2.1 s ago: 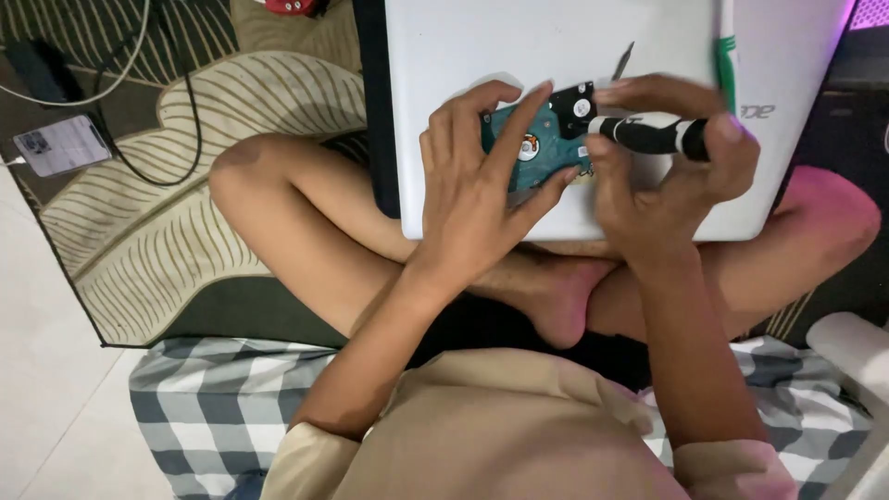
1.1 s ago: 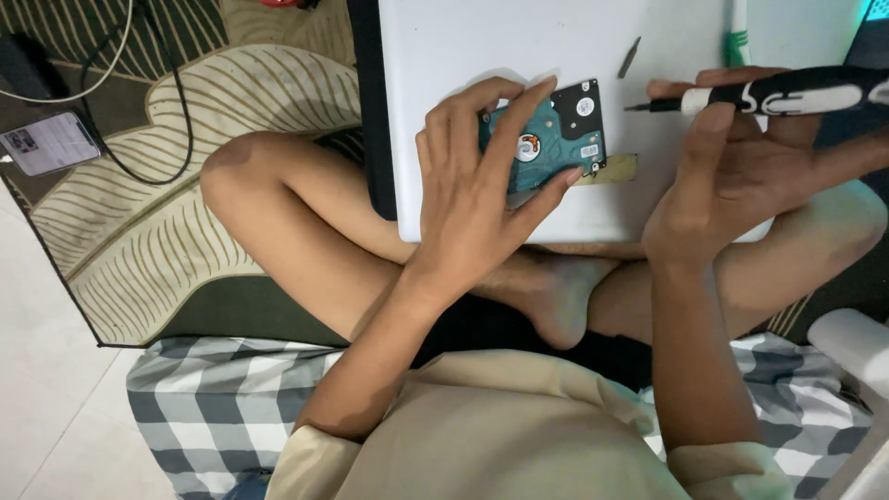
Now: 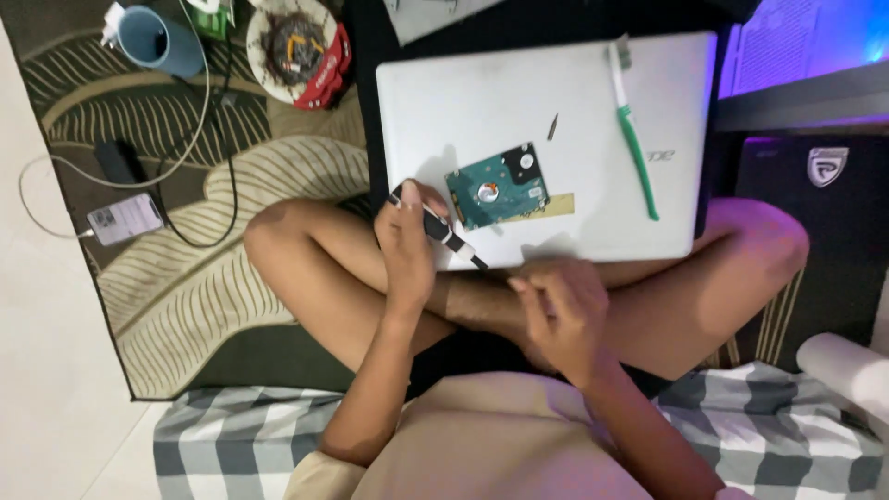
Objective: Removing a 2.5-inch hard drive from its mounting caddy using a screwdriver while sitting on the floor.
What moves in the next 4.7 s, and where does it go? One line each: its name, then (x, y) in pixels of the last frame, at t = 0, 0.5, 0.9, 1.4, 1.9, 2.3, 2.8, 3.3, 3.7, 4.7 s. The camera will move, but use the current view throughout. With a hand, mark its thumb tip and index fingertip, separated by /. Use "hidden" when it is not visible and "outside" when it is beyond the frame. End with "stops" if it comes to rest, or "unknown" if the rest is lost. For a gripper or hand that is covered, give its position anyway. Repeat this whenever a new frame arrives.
black and white screwdriver: (436, 226) (443, 223) (446, 225) (446, 227) (448, 211) (451, 209) (456, 214) (604, 155) (572, 153) (557, 171)
left hand: (402, 184)/(442, 216) (416, 184)/(450, 215) (425, 187)/(455, 218) (422, 187)/(453, 218) (415, 186)/(449, 200) (412, 184)/(448, 191) (448, 199)/(467, 202) (530, 239)/(491, 161) (527, 222)/(500, 158) (526, 220)/(500, 157)
right hand: (513, 277)/(529, 288) (615, 107)/(612, 104) outside outside (580, 132)/(576, 126) (524, 229)/(513, 219) (501, 246)/(497, 217) (577, 176)/(661, 114) (559, 173)/(614, 132) (531, 184)/(566, 165)

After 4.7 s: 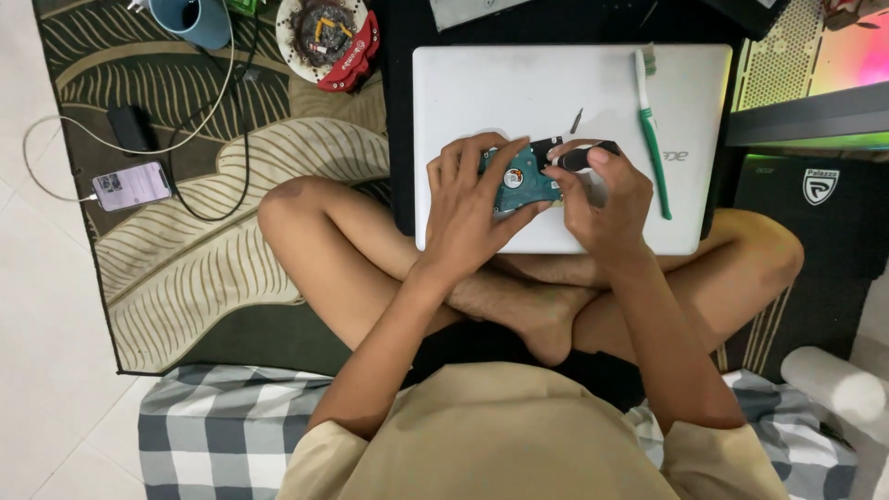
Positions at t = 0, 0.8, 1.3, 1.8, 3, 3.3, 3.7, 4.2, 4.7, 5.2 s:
black and white screwdriver: (581, 158) (578, 160) (584, 153) (580, 164) (590, 159) (593, 158) (595, 162) (596, 163) (598, 160) (605, 154)
right hand: (552, 171)/(592, 151) (550, 169)/(583, 150) (549, 168)/(603, 140) (539, 181)/(584, 152) (551, 177)/(610, 142) (560, 173)/(620, 143) (564, 177)/(631, 140) (560, 180)/(634, 149) (560, 179)/(633, 145) (570, 168)/(647, 135)

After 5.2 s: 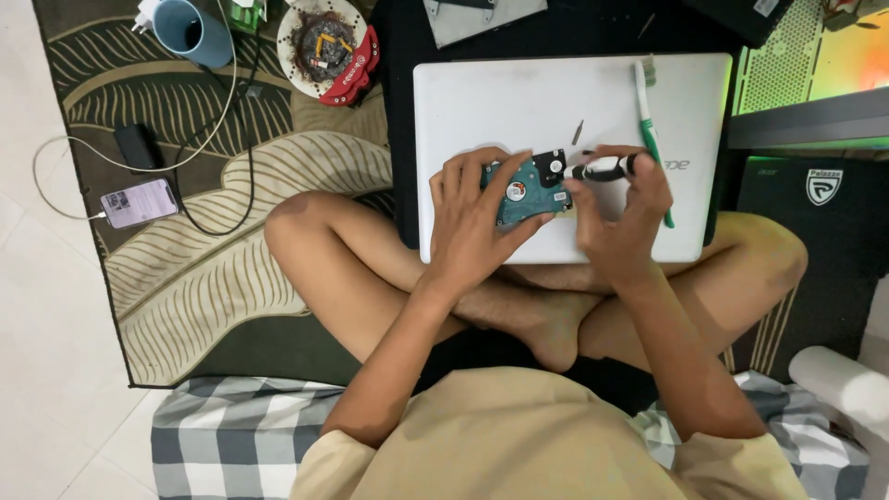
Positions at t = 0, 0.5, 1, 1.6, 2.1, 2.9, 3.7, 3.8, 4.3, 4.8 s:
2.5-inch hard drive with teal circuit board: (525, 187) (526, 191) (528, 191) (534, 191) (530, 192) (580, 313) (608, 376) (615, 385) stops
black and white screwdriver: (606, 168) (634, 163) (662, 154) (674, 152) (683, 161) (668, 301) (725, 390) (737, 404) stops
silver screwdriver bit: hidden hidden (578, 172) (587, 165) (603, 198) hidden hidden hidden hidden hidden
left hand: (549, 216)/(530, 154) (557, 221)/(547, 175) (543, 198)/(539, 197) (541, 120)/(558, 108) (557, 218)/(535, 163) (578, 296)/(591, 277) (579, 356)/(599, 333) (581, 362)/(599, 336) (576, 368)/(595, 338) (577, 372)/(596, 337)
right hand: (570, 181)/(646, 151) (598, 177)/(701, 134) (627, 165)/(739, 133) (630, 157)/(748, 134) (671, 164)/(793, 130) (607, 281)/(618, 278) (692, 382)/(642, 351) (708, 409)/(657, 362) (700, 409)/(649, 364) (700, 405)/(641, 369)

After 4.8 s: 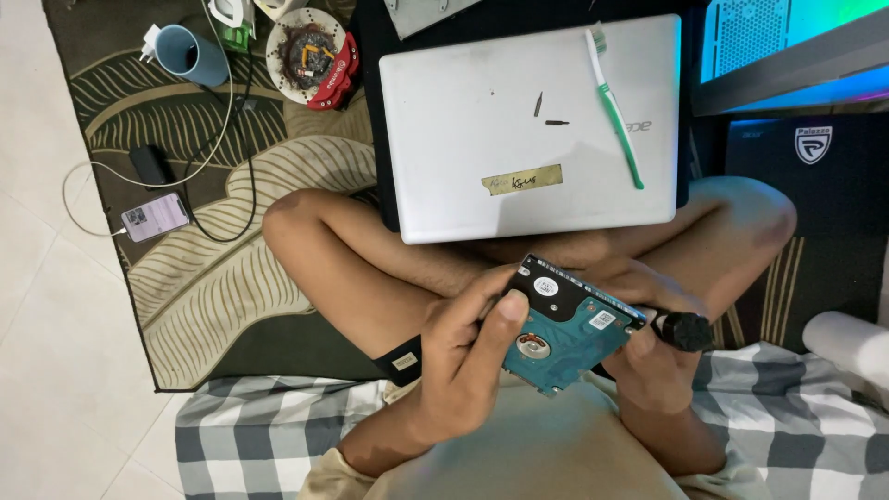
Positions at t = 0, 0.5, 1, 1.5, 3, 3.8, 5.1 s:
2.5-inch hard drive with teal circuit board: (558, 325) (481, 219) (505, 169) stops
black and white screwdriver: (675, 328) (610, 238) (588, 242) (578, 247) (469, 331) (466, 307) (426, 305)
tiny dark screw: (492, 93) (492, 93) (492, 93) (502, 94) (463, 91) stops
left hand: (513, 301)/(541, 276) (495, 217)/(488, 174) (507, 163)/(504, 135) (498, 96)/(492, 98) (487, 332)/(500, 341) (472, 288)/(490, 292) (433, 277)/(452, 280)
right hand: (637, 327)/(587, 303) (585, 250)/(617, 222) (582, 262)/(586, 226) (573, 271)/(579, 231) (603, 326)/(594, 325) (583, 87)/(571, 74) outside

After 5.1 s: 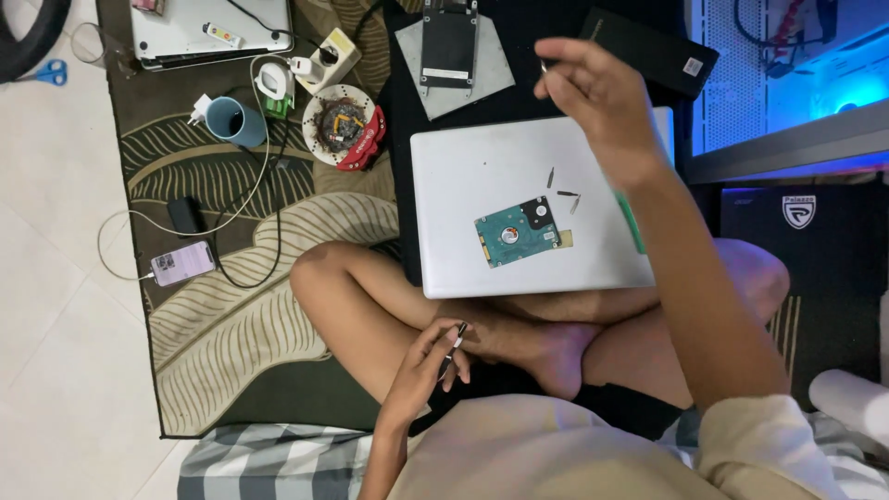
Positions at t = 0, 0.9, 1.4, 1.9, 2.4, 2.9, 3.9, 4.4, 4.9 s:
black and white screwdriver: (449, 357) (452, 360) (455, 359) (468, 363) (535, 358) (556, 379) (561, 414) (532, 357) (543, 328)
short silver screwdriver bit: (545, 65) (581, 54) (562, 59) stops
thin dark screwdriver bit: (602, 93) (602, 93) (602, 93) (598, 173) (594, 259) (589, 351) (628, 409) (556, 324) (516, 276)
left hand: (456, 330)/(473, 333) (460, 334)/(476, 337) (463, 333)/(477, 339) (476, 337)/(494, 332) (547, 344)/(566, 329) (563, 365)/(587, 350) (592, 421)/(620, 402) (537, 350)/(555, 330) (517, 290)/(540, 291)
right hand: (545, 84)/(537, 51) (582, 54)/(585, 49) (599, 63)/(593, 58) (629, 88)/(615, 86) (593, 295)/(593, 292) (595, 347)/(591, 345) (629, 410)/(642, 376) (584, 359)/(591, 329) (527, 352)/(539, 327)

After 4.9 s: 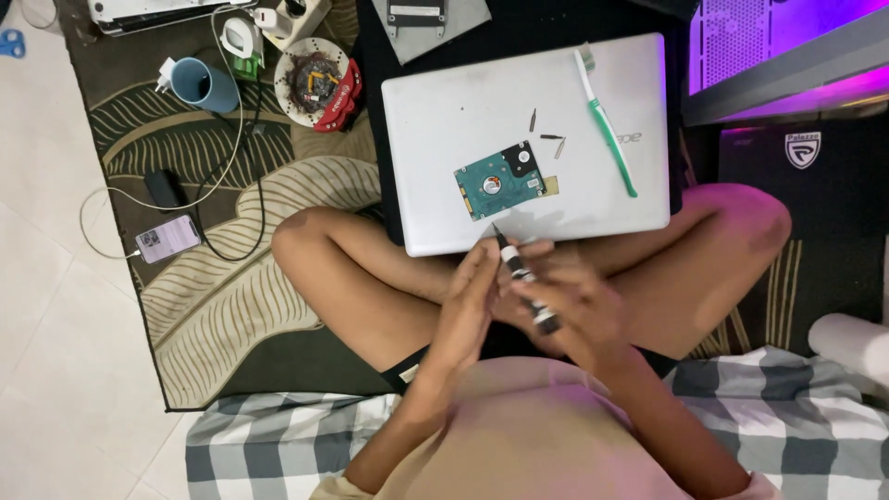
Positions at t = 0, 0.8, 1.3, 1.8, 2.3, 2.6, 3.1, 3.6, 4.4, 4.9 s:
black and white screwdriver: (525, 282) (582, 157) (569, 165) (555, 177) (556, 180) (561, 178) (564, 181) (563, 180) (571, 178) (572, 172)
thin dark screwdriver bit: (495, 229) (541, 172) hidden hidden hidden hidden hidden hidden hidden hidden
left hand: (495, 243)/(521, 243) (520, 215)/(490, 152) stops
right hand: (510, 308)/(520, 281) (565, 167)/(624, 124) (559, 175)/(598, 142) (537, 185)/(564, 168) (534, 182)/(556, 174) (542, 181)/(570, 162) (538, 181)/(571, 167) (539, 186)/(569, 168) (550, 185)/(585, 161) (556, 180)/(592, 149)

